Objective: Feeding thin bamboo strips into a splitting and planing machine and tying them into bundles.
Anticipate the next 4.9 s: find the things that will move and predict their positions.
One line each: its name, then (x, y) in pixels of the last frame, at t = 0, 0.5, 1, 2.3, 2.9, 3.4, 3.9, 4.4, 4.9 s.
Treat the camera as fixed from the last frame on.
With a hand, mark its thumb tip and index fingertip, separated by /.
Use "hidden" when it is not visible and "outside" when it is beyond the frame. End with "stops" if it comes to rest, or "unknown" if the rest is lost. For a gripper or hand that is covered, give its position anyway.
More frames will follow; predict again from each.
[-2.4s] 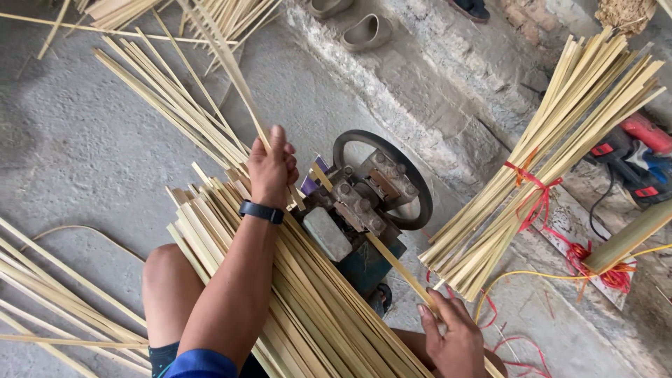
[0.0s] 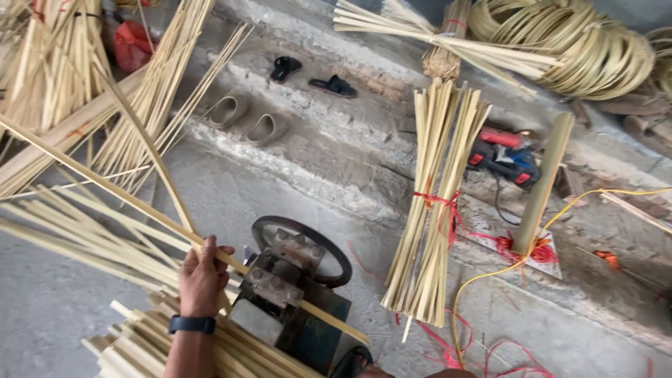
bunch of planed bamboo strips: (147, 147) (137, 169) (112, 196) (138, 189) (103, 233) (142, 201) (150, 193) (150, 200) (128, 212)
thin bamboo strip: (168, 224) (101, 219) hidden hidden hidden hidden hidden hidden hidden
thin bamboo strip: hidden outside (403, 350) (81, 201) hidden hidden hidden hidden hidden
thin bamboo strip: hidden hidden hidden hidden hidden (385, 355) (219, 269) (99, 211) (70, 217)
left hand: (209, 241)/(219, 250) (193, 246)/(203, 248) (169, 249)/(182, 250) (190, 245)/(199, 251) (154, 255)/(169, 259) (201, 246)/(202, 249) (199, 243)/(205, 245) (198, 243)/(203, 247) (182, 244)/(189, 247)

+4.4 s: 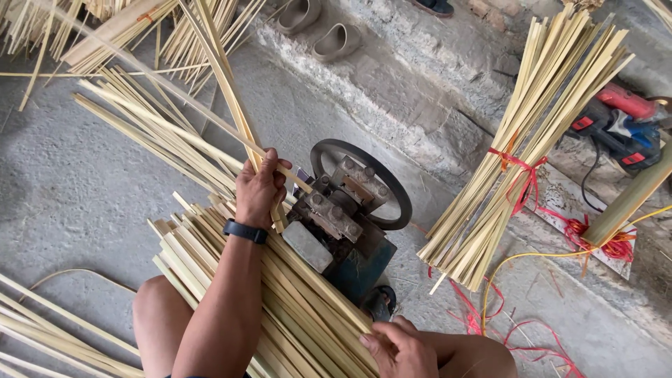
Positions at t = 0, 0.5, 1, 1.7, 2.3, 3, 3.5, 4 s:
bunch of planed bamboo strips: (231, 94) (209, 103) (200, 103) (224, 89) (193, 106) (211, 88) (205, 98) (162, 119)
thin bamboo strip: (184, 97) (158, 97) hidden hidden hidden hidden hidden hidden
thin bamboo strip: (341, 305) (436, 326) (431, 305) (261, 155) (155, 102) hidden hidden hidden
thin bamboo strip: hidden hidden hidden (368, 310) (422, 299) (293, 184) (198, 103) hidden
left hand: (272, 151)/(276, 157) (257, 150)/(262, 154) (266, 148)/(263, 151) (272, 151)/(275, 152) (245, 147)/(250, 154) (268, 147)/(266, 153) (262, 149)/(262, 154) (232, 146)/(236, 158)
right hand: (368, 335)/(375, 327) (479, 368)/(481, 359) (445, 328)/(450, 311) (398, 333)/(396, 329) (437, 314)/(439, 305) (379, 330)/(379, 326) (427, 355)/(429, 350) unknown

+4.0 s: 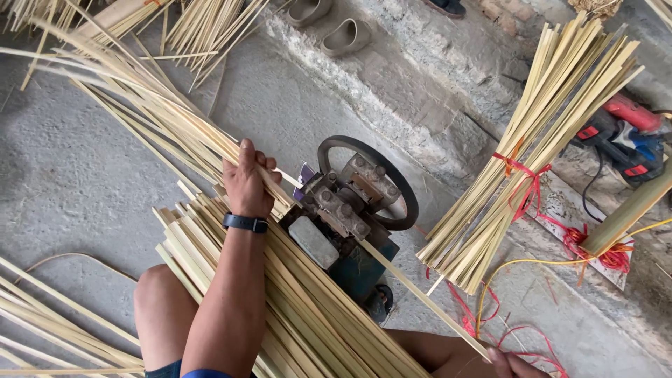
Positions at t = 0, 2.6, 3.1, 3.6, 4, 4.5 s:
thin bamboo strip: hidden hidden hidden (403, 295) (302, 187) (228, 116)
left hand: (246, 141)/(248, 153) (126, 226)/(76, 225) (280, 144)/(270, 137) (284, 156)/(286, 153) (285, 154)/(294, 150) (276, 155)/(281, 147)

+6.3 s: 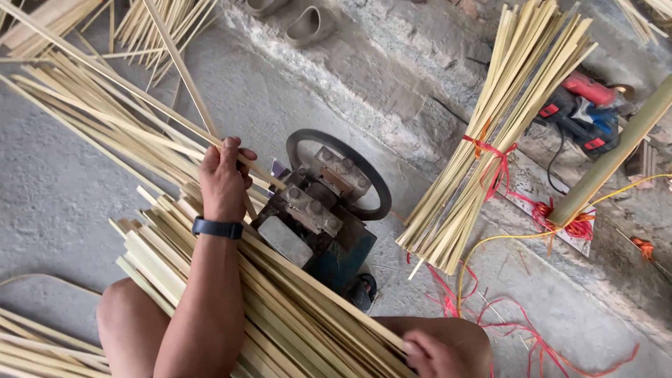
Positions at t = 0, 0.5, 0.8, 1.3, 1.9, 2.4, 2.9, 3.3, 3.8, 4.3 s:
bunch of planed bamboo strips: (187, 79) (142, 94) (191, 70) (197, 56) (206, 64) (145, 103) (194, 68) (212, 87) (202, 72) (187, 103)
thin bamboo strip: (373, 323) (439, 314) (439, 318) (270, 177) (199, 118) hidden hidden hidden hidden hidden
thin bamboo strip: hidden hidden hidden hidden (428, 348) (463, 321) (367, 257) (252, 158) (206, 122) hidden
thin bamboo strip: hidden hidden hidden hidden hidden hidden hidden hidden (497, 370) (474, 333)
left hand: (231, 139)/(241, 145) (191, 148)/(212, 147) (226, 137)/(239, 144) (236, 137)/(248, 145) (243, 140)/(249, 149) (198, 147)/(215, 149) (245, 137)/(247, 150) (247, 137)/(251, 147) (244, 139)/(247, 147) (228, 137)/(235, 150)
right hand: (409, 345)/(408, 340) (497, 353)/(496, 354) (463, 339)/(465, 331) (376, 337)/(378, 324) (444, 359)/(446, 355) (516, 360)/(515, 359) (419, 322)/(422, 309) (375, 334)/(376, 329) (492, 372)/(491, 363) (484, 342)/(489, 333)

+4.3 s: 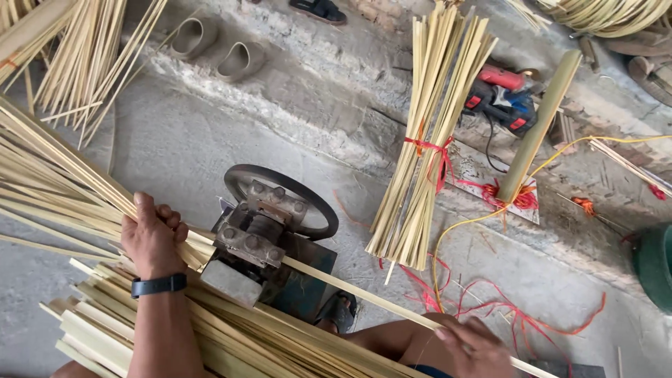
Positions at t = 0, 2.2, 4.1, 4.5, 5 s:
bunch of planed bamboo strips: (79, 168) (80, 114) (79, 166) (72, 121) (70, 131)
thin bamboo strip: hidden hidden (375, 295) (219, 226) (76, 155)
left hand: (136, 193)/(148, 205) (169, 188)/(177, 198) (145, 190)/(153, 208) (168, 188)/(167, 190) (167, 190)/(166, 192)
right hand: (440, 330)/(444, 319) (452, 326)/(442, 313) (401, 313)/(404, 297) (308, 324)/(307, 314) (353, 334)/(350, 332)

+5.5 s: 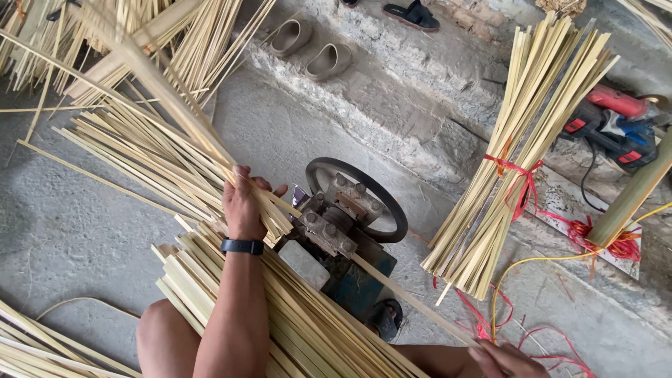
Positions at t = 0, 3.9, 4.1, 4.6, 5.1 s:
bunch of planed bamboo strips: (184, 116) (205, 113) (205, 114) (117, 93) (175, 109)
thin bamboo strip: hidden (450, 327) (440, 324) (394, 287) (286, 207)
left hand: (241, 167)/(254, 171) (266, 171)/(263, 168) (262, 171)/(263, 171) (183, 118)/(186, 132) (257, 166)/(229, 169)
right hand: (480, 356)/(476, 344) (492, 362)/(487, 351) (466, 342)/(462, 328) (415, 312)/(416, 299) (386, 349)/(384, 336)

